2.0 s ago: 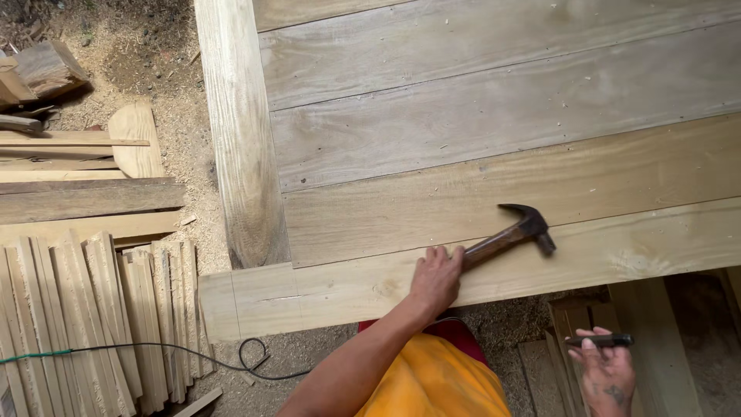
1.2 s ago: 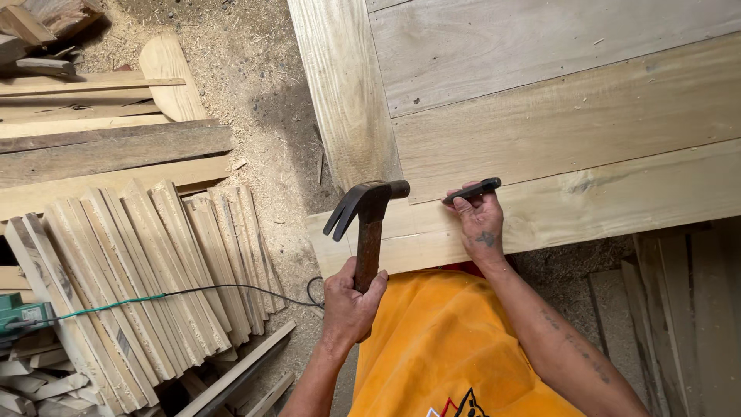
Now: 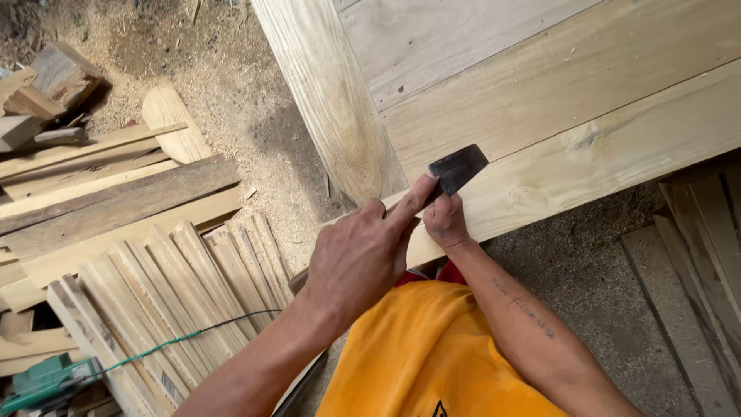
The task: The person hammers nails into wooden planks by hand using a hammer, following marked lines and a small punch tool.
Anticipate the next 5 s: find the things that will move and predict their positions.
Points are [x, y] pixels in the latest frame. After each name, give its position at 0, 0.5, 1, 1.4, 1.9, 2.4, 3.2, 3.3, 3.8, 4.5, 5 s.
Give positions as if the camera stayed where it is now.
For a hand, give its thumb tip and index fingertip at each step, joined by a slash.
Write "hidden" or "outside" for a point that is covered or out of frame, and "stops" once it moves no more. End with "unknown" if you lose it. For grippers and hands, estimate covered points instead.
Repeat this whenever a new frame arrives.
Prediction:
claw hammer with wooden handle: [426, 195] [455, 233] [337, 238] [304, 176] [378, 75] [359, 87] [273, 65] outside outside [261, 70] outside
dark metal nail punch: [423, 179] [419, 183] [428, 148] [387, 93] [379, 96] [378, 88] [378, 75] [378, 72] [377, 60] [390, 52] outside
left hand: [412, 227]/[429, 178] [411, 251]/[417, 203] [346, 258]/[331, 243] [319, 202]/[293, 174] [361, 126]/[341, 70] [356, 131]/[342, 78] [291, 92]/[275, 85] [277, 48]/[254, 27] [333, 44]/[318, 29] [278, 86]/[266, 81] outside
right hand: [424, 184]/[422, 176] [431, 177]/[418, 170] [413, 158]/[412, 154] [379, 98]/[380, 91] [375, 108]/[376, 97] [380, 97]/[385, 98] [368, 80]/[369, 74] [366, 86]/[369, 75] [372, 92]/[371, 80] [374, 55]/[376, 47] outside

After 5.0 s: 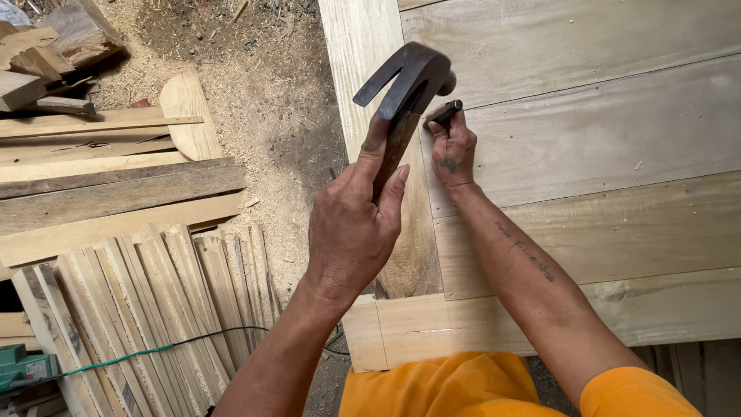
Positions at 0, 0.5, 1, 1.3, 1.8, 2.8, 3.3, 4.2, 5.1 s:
claw hammer with wooden handle: [397, 137] [455, 115] [434, 126] [381, 143] [434, 77] [440, 116] [341, 48] outside [381, 344]
dark metal nail punch: [443, 112] [446, 113] [448, 113] [450, 113] [461, 84] [439, 99] outside hidden [648, 258]
left hand: [409, 171]/[377, 105] [455, 143]/[442, 77] [424, 154]/[405, 150] [393, 174]/[375, 172] [441, 139]/[419, 119] [436, 141]/[410, 130] [349, 89]/[327, 51] outside [368, 366]/[362, 354]
right hand: [436, 119]/[436, 111] [442, 121]/[434, 120] [438, 120]/[431, 114] [448, 118]/[446, 107] [442, 100]/[440, 95] [437, 108]/[434, 106] outside outside/[417, 2] [637, 255]/[640, 249]

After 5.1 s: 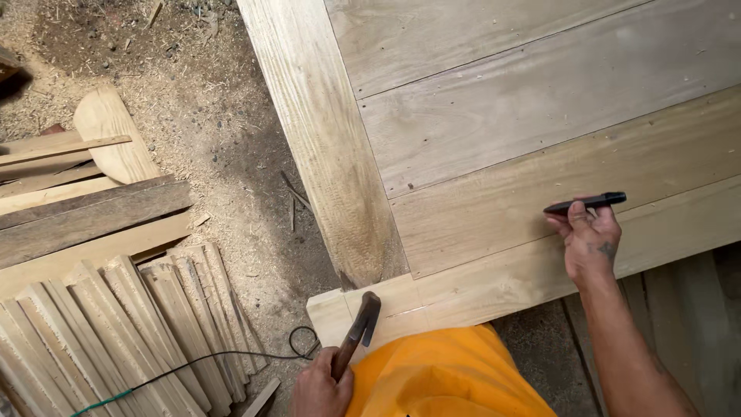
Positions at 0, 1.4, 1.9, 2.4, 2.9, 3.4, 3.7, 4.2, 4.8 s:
claw hammer with wooden handle: [353, 338] [566, 346] [508, 321] [603, 331] [656, 285] [613, 291] [562, 260] outside [641, 145]
dark metal nail punch: [586, 203] [505, 248] [517, 254] [585, 210] [579, 218] [592, 223] [586, 125] [564, 135] [562, 139]
left hand: [343, 363]/[335, 352] [603, 407]/[574, 385] [522, 334]/[498, 334] [632, 341]/[599, 342] [679, 295]/[651, 295] [631, 305]/[605, 315] [586, 266]/[561, 284] outside [672, 136]/[647, 133]
right hand: [576, 201]/[578, 196] [513, 254]/[504, 251] [522, 260]/[510, 255] [577, 219]/[576, 210] [586, 224]/[580, 220] [589, 225]/[589, 216] [579, 140]/[576, 135] [561, 139]/[560, 138] [564, 147]/[566, 144]

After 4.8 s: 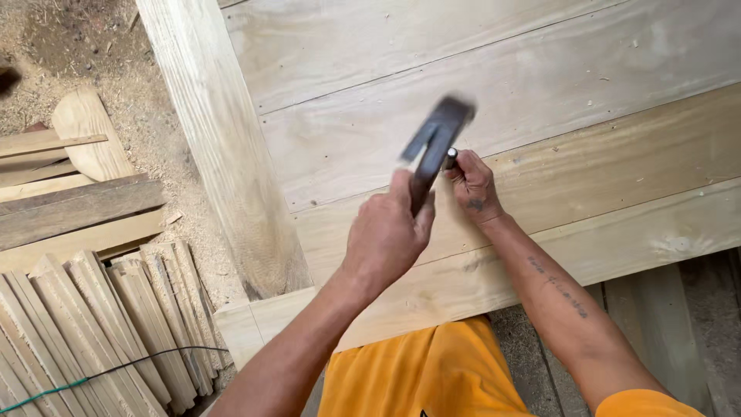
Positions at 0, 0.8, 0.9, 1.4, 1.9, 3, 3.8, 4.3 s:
claw hammer with wooden handle: [423, 180] [388, 170] [375, 120] [429, 105] [442, 147] outside [373, 62] outside
dark metal nail punch: [449, 159] [454, 139] [451, 135] [450, 144] hidden [429, 26] [439, 17] [420, 17]
left hand: [447, 173]/[430, 169] [407, 185]/[391, 202] [400, 156]/[382, 174] [429, 160]/[410, 164] [440, 188]/[423, 190] outside [386, 97]/[371, 90] outside
right hand: [453, 167]/[452, 164] [450, 141]/[448, 136] [449, 143]/[448, 138] [456, 147]/[452, 145] [451, 153]/[450, 150] [419, 53]/[421, 45] [429, 35]/[431, 27] [412, 29]/[412, 21]

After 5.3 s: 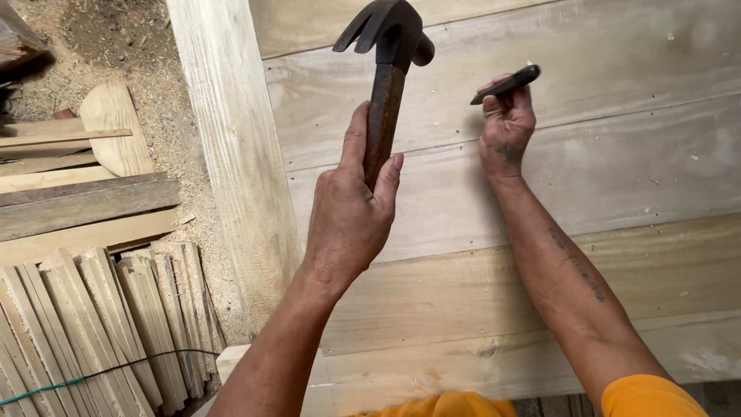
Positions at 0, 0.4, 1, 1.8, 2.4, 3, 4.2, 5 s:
claw hammer with wooden handle: [383, 116] [400, 62] outside [424, 174] [515, 196] outside [663, 141] outside
dark metal nail punch: [506, 85] [460, 5] outside outside outside outside [733, 54] [717, 59]
left hand: [399, 164]/[363, 108] [410, 117]/[374, 47] outside [436, 211]/[419, 191] [539, 243]/[497, 214] outside [705, 167]/[666, 165] outside
right hand: [482, 96]/[489, 88] [448, 12]/outside [447, 12]/outside outside outside outside [715, 53]/[722, 43] [679, 93]/[685, 84]

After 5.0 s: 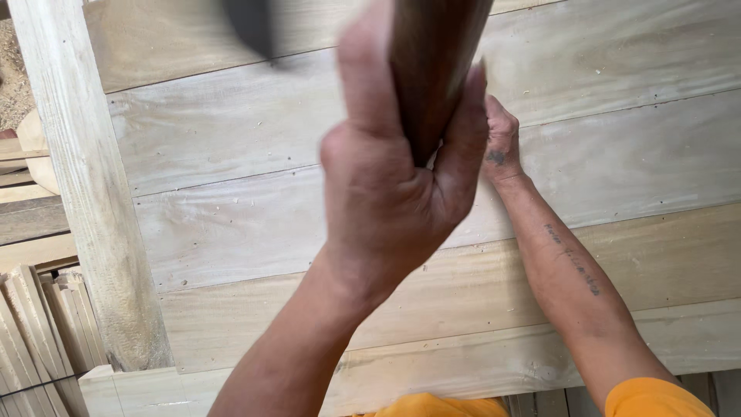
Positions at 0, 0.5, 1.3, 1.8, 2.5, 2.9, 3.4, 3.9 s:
claw hammer with wooden handle: [431, 64] [426, 63] [465, 169] [439, 117] [449, 98] [393, 259] [454, 288] [485, 268]
dark metal nail punch: [488, 90] [476, 93] [473, 111] [471, 121] [469, 125] [518, 165] [483, 222] [486, 230]
left hand: [457, 130]/[408, 76] [463, 101]/[417, 56] [450, 162]/[418, 132] [454, 171]/[435, 153] [461, 181]/[431, 101] [421, 273]/[409, 272] [484, 294]/[463, 269] [507, 273]/[479, 260]
right hand: [463, 120]/[465, 112] [462, 117]/[464, 109] [471, 138]/[472, 128] [471, 134]/[467, 123] [468, 135]/[466, 121] [502, 172]/[504, 163] [480, 230]/[477, 225] [494, 234]/[486, 225]

